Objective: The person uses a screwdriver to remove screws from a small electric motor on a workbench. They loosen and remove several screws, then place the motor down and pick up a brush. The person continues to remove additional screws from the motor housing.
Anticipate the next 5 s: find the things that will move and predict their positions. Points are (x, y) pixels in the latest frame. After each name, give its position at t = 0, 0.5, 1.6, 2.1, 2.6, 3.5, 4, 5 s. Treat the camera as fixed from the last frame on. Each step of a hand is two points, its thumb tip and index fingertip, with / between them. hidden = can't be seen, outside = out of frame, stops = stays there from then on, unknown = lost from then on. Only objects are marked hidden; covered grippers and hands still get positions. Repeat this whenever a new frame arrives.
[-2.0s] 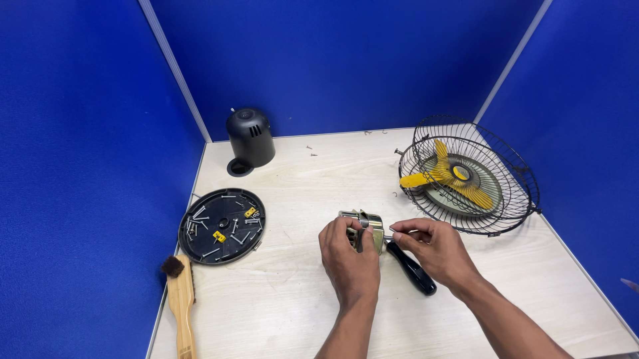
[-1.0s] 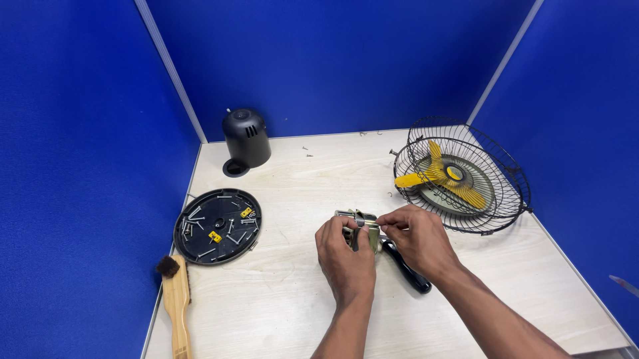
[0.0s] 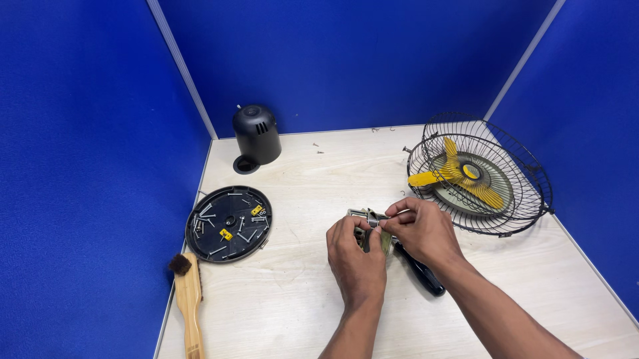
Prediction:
black-handled screwdriver: (413, 264) (413, 264) (413, 264) (413, 264) (413, 264) (413, 264) (413, 264) (449, 246)
right hand: (386, 227)/(391, 220) (387, 227)/(394, 215) (386, 226)/(395, 216) (384, 229)/(392, 216) (385, 226)/(391, 214) (391, 225)/(393, 217) (415, 252)/(419, 239) (442, 249)/(445, 244)

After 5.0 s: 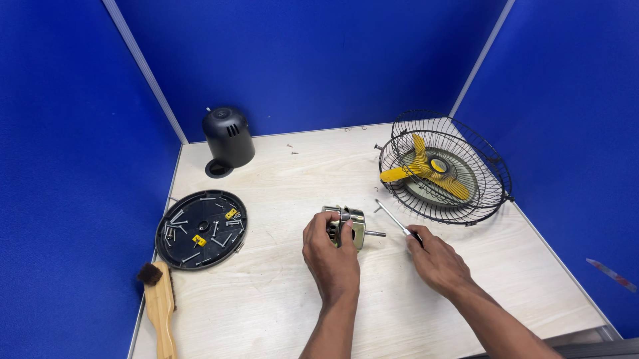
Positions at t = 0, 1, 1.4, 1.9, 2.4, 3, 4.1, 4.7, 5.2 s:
black-handled screwdriver: (415, 237) (414, 236) (409, 233) (408, 233) (405, 234) stops
right hand: (410, 240)/(413, 236) (391, 232)/(387, 224) (386, 234)/(384, 227) (383, 234)/(381, 228) (383, 232)/(380, 228) (378, 229)/(378, 233) (370, 230)/(374, 232) (372, 237)/(372, 230) (369, 234)/(370, 220)

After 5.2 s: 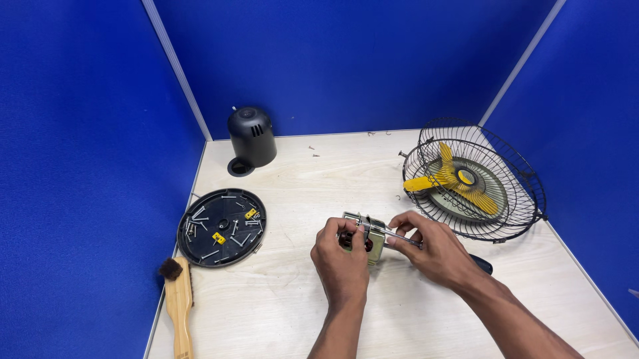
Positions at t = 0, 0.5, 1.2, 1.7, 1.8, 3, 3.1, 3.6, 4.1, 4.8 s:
right hand: (391, 243)/(392, 228) (393, 237)/(393, 234) (390, 247)/(395, 230) (394, 240)/(393, 238) (391, 246)/(395, 237) (393, 244)/(397, 243) stops

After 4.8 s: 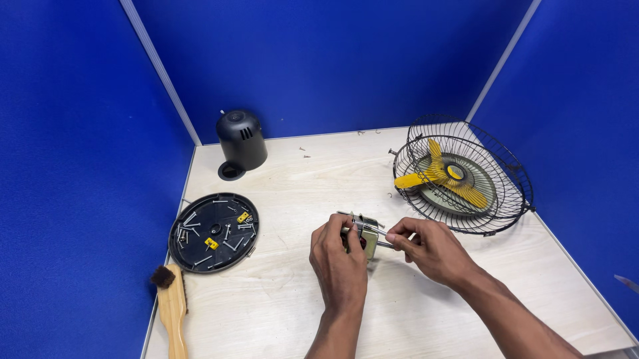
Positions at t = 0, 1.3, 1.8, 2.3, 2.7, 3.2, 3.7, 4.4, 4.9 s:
small metal electric motor: (360, 235) (360, 237) (360, 236) (361, 235) (360, 233) (361, 233) (360, 234) (343, 230) (338, 228)
black-handled screwdriver: (419, 247) (419, 249) (420, 250) (421, 251) (420, 251) (421, 252) (420, 255) (402, 250) (397, 259)
left hand: (355, 230)/(354, 226) (354, 231)/(354, 224) (359, 232)/(354, 223) (381, 252)/(355, 219) (379, 252)/(357, 221) (378, 250)/(356, 220) (378, 250)/(356, 220) (354, 250)/(339, 217) (349, 250)/(336, 212)
right hand: (388, 240)/(390, 244) (387, 241)/(389, 247) (390, 242)/(392, 247) (393, 241)/(393, 246) (388, 245)/(393, 246) (390, 243)/(396, 244) (415, 270)/(410, 242) (384, 260)/(386, 246) (384, 274)/(388, 250)

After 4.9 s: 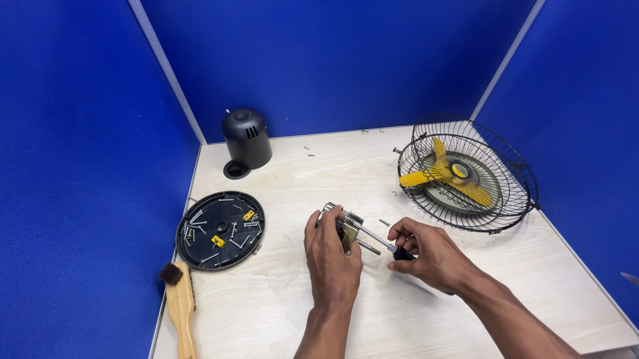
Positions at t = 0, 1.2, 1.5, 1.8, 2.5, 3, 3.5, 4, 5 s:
small metal electric motor: (343, 226) (331, 223) stops
black-handled screwdriver: (402, 255) (395, 243) stops
left hand: (354, 247)/(341, 211) (342, 242)/(330, 209) (341, 241)/(329, 209) (338, 238)/(326, 208) (334, 239)/(323, 208) (334, 236)/(325, 209) (336, 238)/(326, 210) (338, 239)/(325, 209) (340, 241)/(321, 211)
right hand: (390, 271)/(393, 247) (388, 254)/(397, 246) (392, 259)/(401, 238) (389, 243)/(396, 251) (389, 256)/(399, 249) (391, 251)/(397, 248) (389, 238)/(401, 257) (392, 255)/(401, 241) (389, 253)/(396, 251)

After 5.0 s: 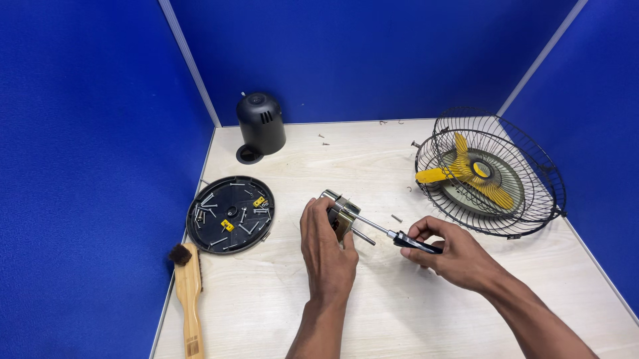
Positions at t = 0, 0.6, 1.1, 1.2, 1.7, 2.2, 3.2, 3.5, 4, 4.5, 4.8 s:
right hand: (401, 250)/(408, 248) (402, 241)/(409, 262) (406, 255)/(418, 250) (408, 251)/(413, 253) (404, 243)/(409, 264) (403, 241)/(413, 263) (400, 257)/(414, 255) (405, 247)/(405, 256) (400, 249)/(404, 258) (405, 243)/(407, 265) (401, 255)/(408, 258)

